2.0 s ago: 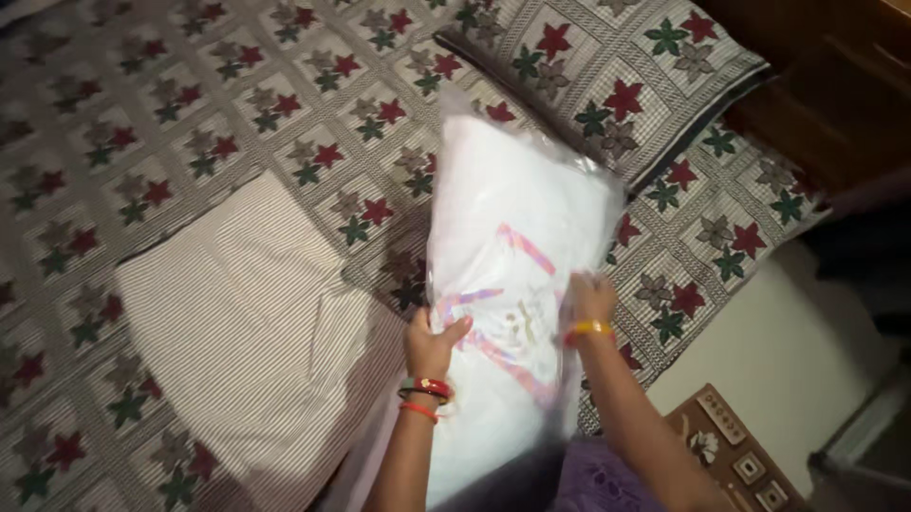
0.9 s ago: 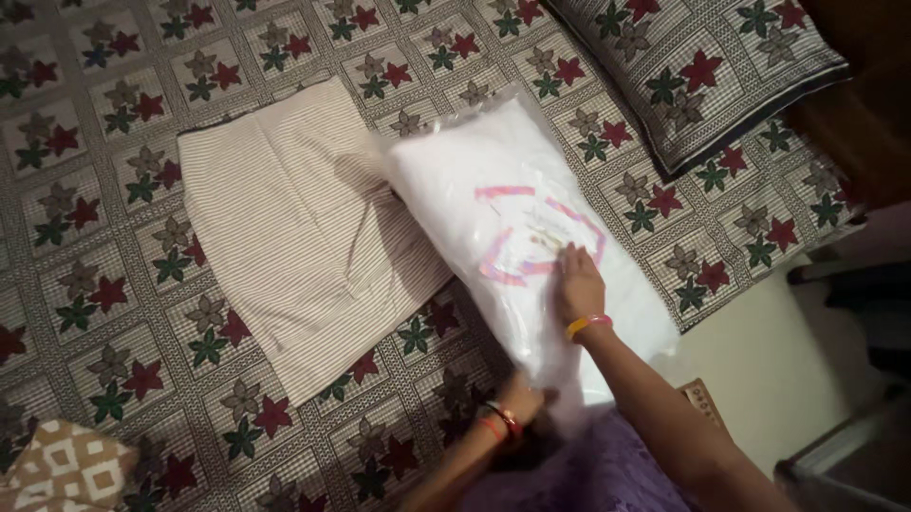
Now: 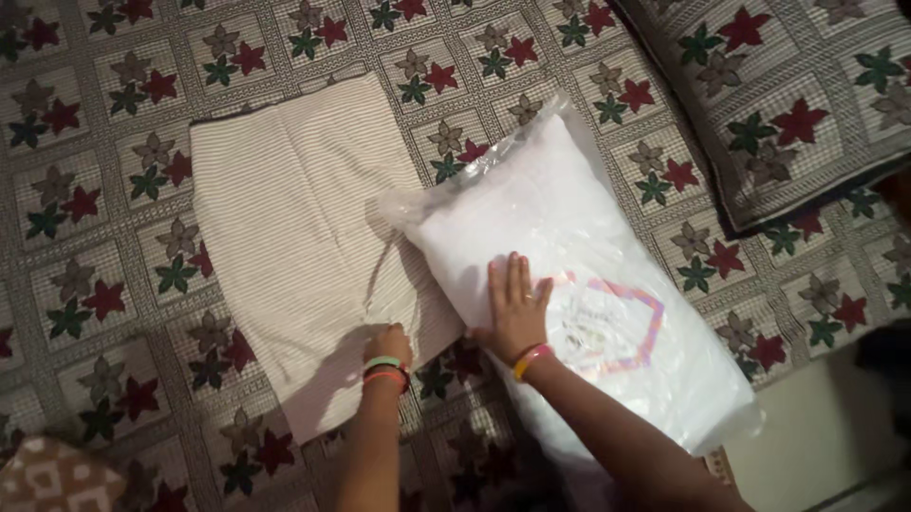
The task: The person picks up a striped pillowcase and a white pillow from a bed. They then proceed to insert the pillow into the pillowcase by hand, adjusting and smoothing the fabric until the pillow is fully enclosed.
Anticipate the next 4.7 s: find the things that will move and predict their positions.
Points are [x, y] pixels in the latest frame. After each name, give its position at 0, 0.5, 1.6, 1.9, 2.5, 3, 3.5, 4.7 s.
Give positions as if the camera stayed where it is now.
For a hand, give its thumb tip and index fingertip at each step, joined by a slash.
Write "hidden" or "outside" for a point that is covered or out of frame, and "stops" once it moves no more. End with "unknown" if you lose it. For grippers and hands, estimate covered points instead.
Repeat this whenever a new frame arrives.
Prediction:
white pillow in plastic wrap: [576, 299] [574, 290] [554, 380] [537, 376] [539, 334] [520, 325] [531, 312] [544, 328]
beige striped pillowcase: [316, 249] [306, 243] [297, 152] [291, 137] [322, 139] [310, 159] [319, 163] [336, 173]
left hand: [402, 336]/[399, 336] [390, 306]/[385, 297] [387, 186]/[366, 207] [389, 158]/[378, 172] [318, 219]/[316, 214] [386, 212]/[383, 221] [307, 264]/[300, 254] [432, 296]/[428, 264]
right hand: [468, 336]/[496, 261] [461, 287]/[470, 228] [473, 431]/[469, 421] [466, 447]/[462, 442] [479, 307]/[477, 300] [392, 374]/[378, 289] [428, 297]/[405, 275] [408, 308]/[397, 284]

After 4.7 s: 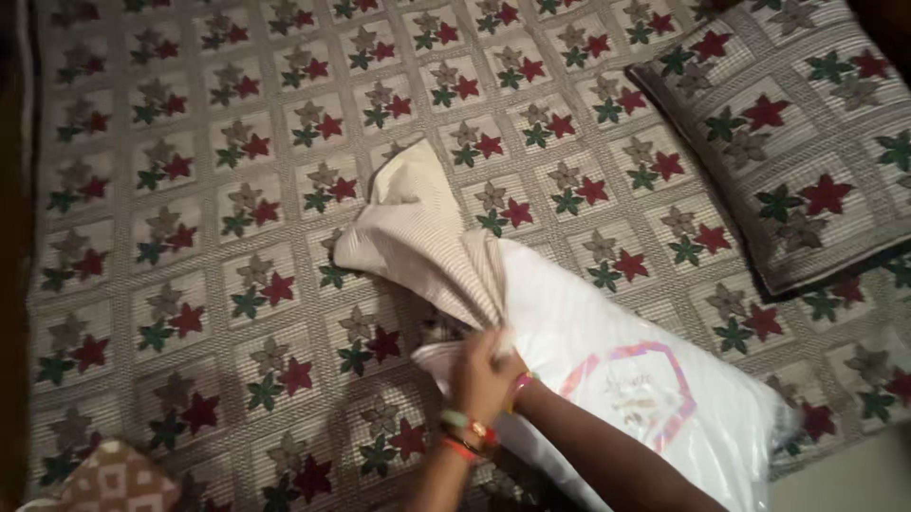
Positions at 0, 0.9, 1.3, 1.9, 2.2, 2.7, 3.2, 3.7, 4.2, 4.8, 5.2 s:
white pillow in plastic wrap: [605, 391] [625, 392] [646, 378] [632, 380] [646, 392] [656, 446] [623, 447] [589, 374] [596, 354] [614, 412] [613, 407]
beige striped pillowcase: [424, 242] [422, 249] [431, 245] [427, 242] [427, 252] [423, 252] [408, 242] [410, 247] [424, 247] [414, 268] [411, 263]
left hand: [497, 354]/[494, 324] [396, 340]/[381, 338] [425, 368]/[415, 360] [429, 367]/[425, 347] [391, 364]/[392, 346] [397, 301]/[398, 300] [388, 293]/[371, 300] [418, 358]/[413, 362] [468, 403]/[459, 392] [495, 480]/[499, 480] [460, 350]/[450, 324]
right hand: [470, 365]/[460, 342] [458, 380]/[436, 357] [522, 345]/[497, 319] [499, 350]/[487, 320] [506, 365]/[496, 336] [510, 467]/[484, 440] [496, 505]/[462, 491] [460, 329]/[454, 311] [472, 308]/[475, 306] [465, 433]/[453, 421] [493, 327]/[506, 286]

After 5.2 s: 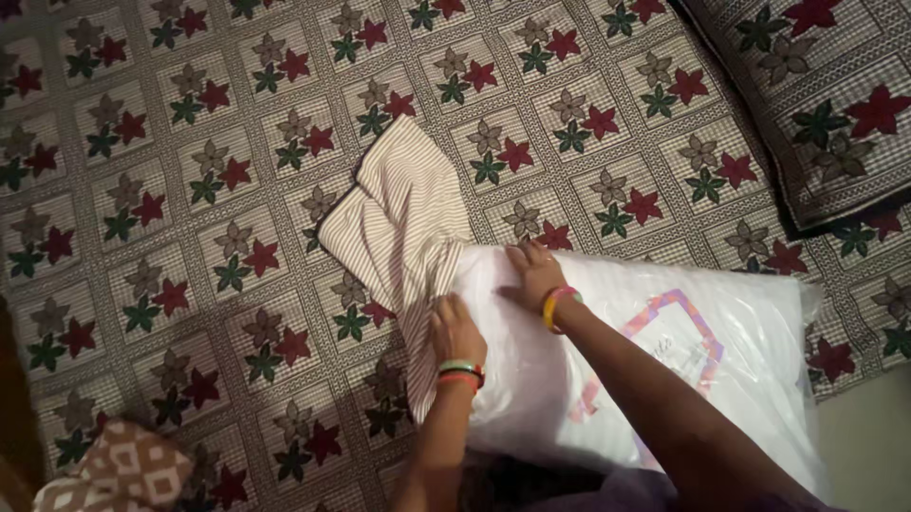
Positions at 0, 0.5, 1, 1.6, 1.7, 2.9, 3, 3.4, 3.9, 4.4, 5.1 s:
white pillow in plastic wrap: [626, 370] [639, 382] [667, 414] [674, 394] [670, 395] [726, 365] [720, 368] [690, 395] [713, 404] [680, 391] [652, 403]
beige striped pillowcase: [406, 230] [406, 218] [477, 266] [566, 203] [564, 202] [570, 191] [567, 193] [542, 223] [557, 241] [545, 259] [485, 284]
left hand: [464, 319]/[452, 292] [480, 287]/[473, 275] [611, 315]/[603, 309] [518, 334]/[490, 284] [515, 333]/[489, 283] [542, 279]/[542, 287] [548, 294]/[546, 298] [513, 348]/[509, 337] [534, 318]/[526, 310] [593, 416]/[579, 379] [545, 448]/[515, 450]
right hand: [498, 292]/[511, 247] [500, 299]/[514, 284] [548, 314]/[548, 304] [653, 274]/[683, 247] [648, 286]/[670, 258] [605, 278]/[608, 255] [595, 279]/[593, 255] [520, 383]/[517, 343] [584, 326]/[565, 299] [542, 298]/[548, 278] [609, 329]/[643, 294]

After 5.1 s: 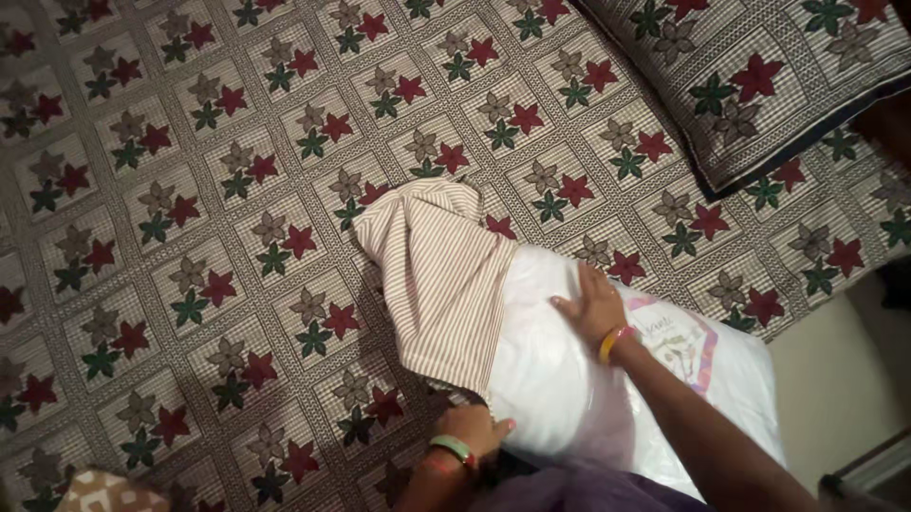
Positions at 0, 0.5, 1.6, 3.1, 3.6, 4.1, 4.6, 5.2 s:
white pillow in plastic wrap: [598, 363] [592, 349] [574, 305] [593, 338] [601, 350] [609, 339] [594, 339] [667, 308]
beige striped pillowcase: [434, 277] [430, 285] [356, 238] [380, 260] [420, 255] [463, 220] [459, 225] [441, 197]
left hand: [508, 421]/[482, 428] [353, 272]/[339, 280] [459, 251]/[431, 227] [471, 267]/[448, 270] [592, 267]/[576, 274] [464, 299]/[441, 272] [429, 322]/[429, 321] [508, 266]/[499, 256]
right hand: [551, 301]/[578, 265] [536, 277]/[565, 252] [499, 244]/[519, 213] [485, 294]/[495, 283] [487, 326]/[490, 311] [571, 246]/[579, 230] [466, 396]/[462, 328] [568, 298]/[555, 256]

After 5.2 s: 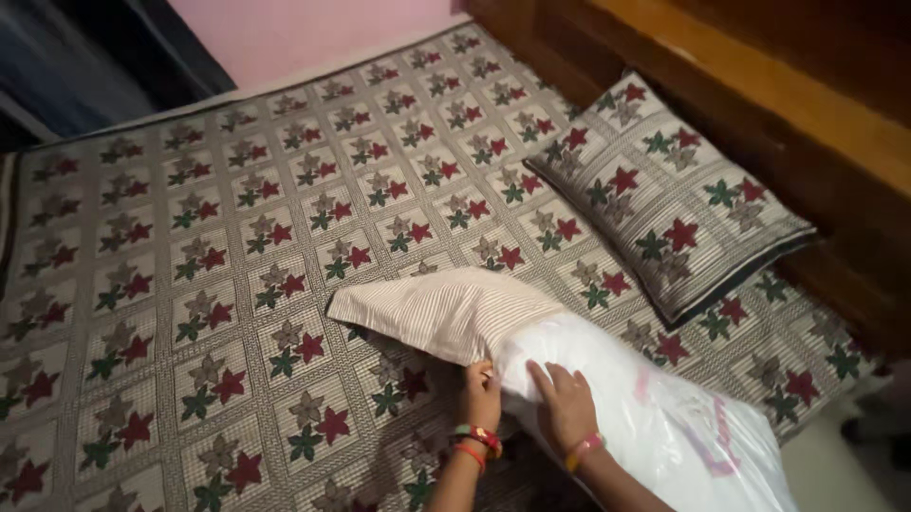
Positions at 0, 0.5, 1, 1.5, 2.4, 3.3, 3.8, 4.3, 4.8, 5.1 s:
white pillow in plastic wrap: [626, 412] [671, 401] [629, 381] [621, 393] [649, 402] [668, 421] [664, 421] [626, 417] [643, 351] [617, 412]
beige striped pillowcase: [441, 310] [455, 305] [476, 310] [478, 302] [505, 298] [521, 315] [508, 315] [510, 313] [511, 245] [461, 316]
left hand: [494, 376]/[487, 367] [516, 352]/[513, 362] [564, 390]/[547, 392] [572, 363]/[562, 359] [540, 355]/[537, 347] [594, 419]/[561, 388] [540, 421]/[515, 415] [544, 352]/[534, 350] [530, 375]/[540, 382] [503, 468]/[499, 472]
right hand: [542, 401]/[531, 359] [585, 374]/[566, 340] [527, 379]/[524, 352] [540, 312]/[543, 305] [559, 324]/[560, 318] [576, 370]/[576, 348] [561, 432]/[564, 382] [589, 340]/[586, 341] [563, 336]/[551, 332] [538, 468]/[522, 429]

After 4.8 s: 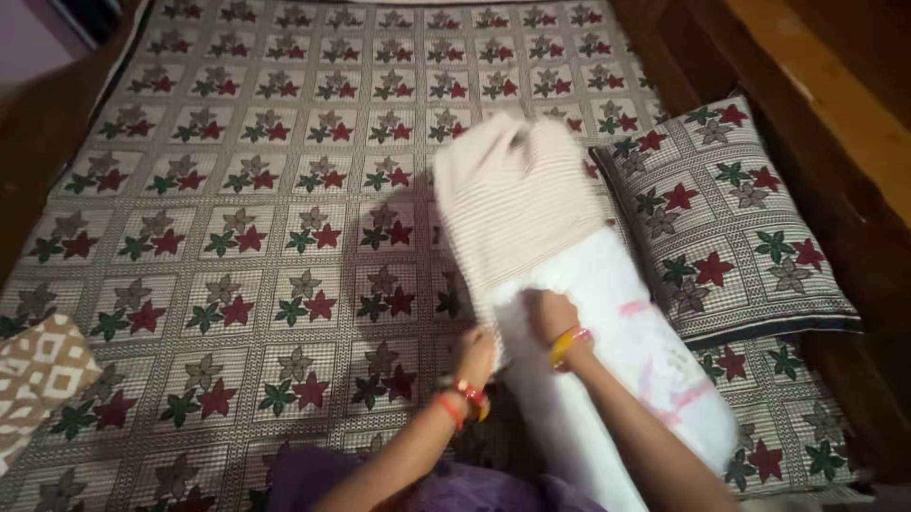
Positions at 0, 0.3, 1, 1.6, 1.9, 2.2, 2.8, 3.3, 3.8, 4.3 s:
white pillow in plastic wrap: [605, 341] [565, 395] [591, 395] [584, 371] [595, 390] [615, 430] [606, 433] [582, 435] [577, 436] [562, 423]
beige striped pillowcase: [512, 206] [453, 270] [454, 282] [471, 243] [473, 271] [486, 268] [451, 287] [450, 297] [449, 305] [456, 344]
left hand: [492, 331]/[499, 340] [445, 416]/[441, 419] [507, 483]/[501, 482] [487, 325]/[485, 319] [472, 369]/[475, 363] [498, 352]/[501, 325] [498, 331]/[485, 312] [540, 337]/[530, 331] [516, 292]/[502, 289] [417, 265]/[413, 270]
right hand: [534, 305]/[526, 299] [474, 421]/[473, 384] [496, 397]/[491, 377] [566, 318]/[607, 295] [550, 335]/[584, 310] [543, 347]/[571, 330] [498, 386]/[500, 352] [482, 396]/[509, 357] [496, 405]/[499, 376] [508, 434]/[504, 396]

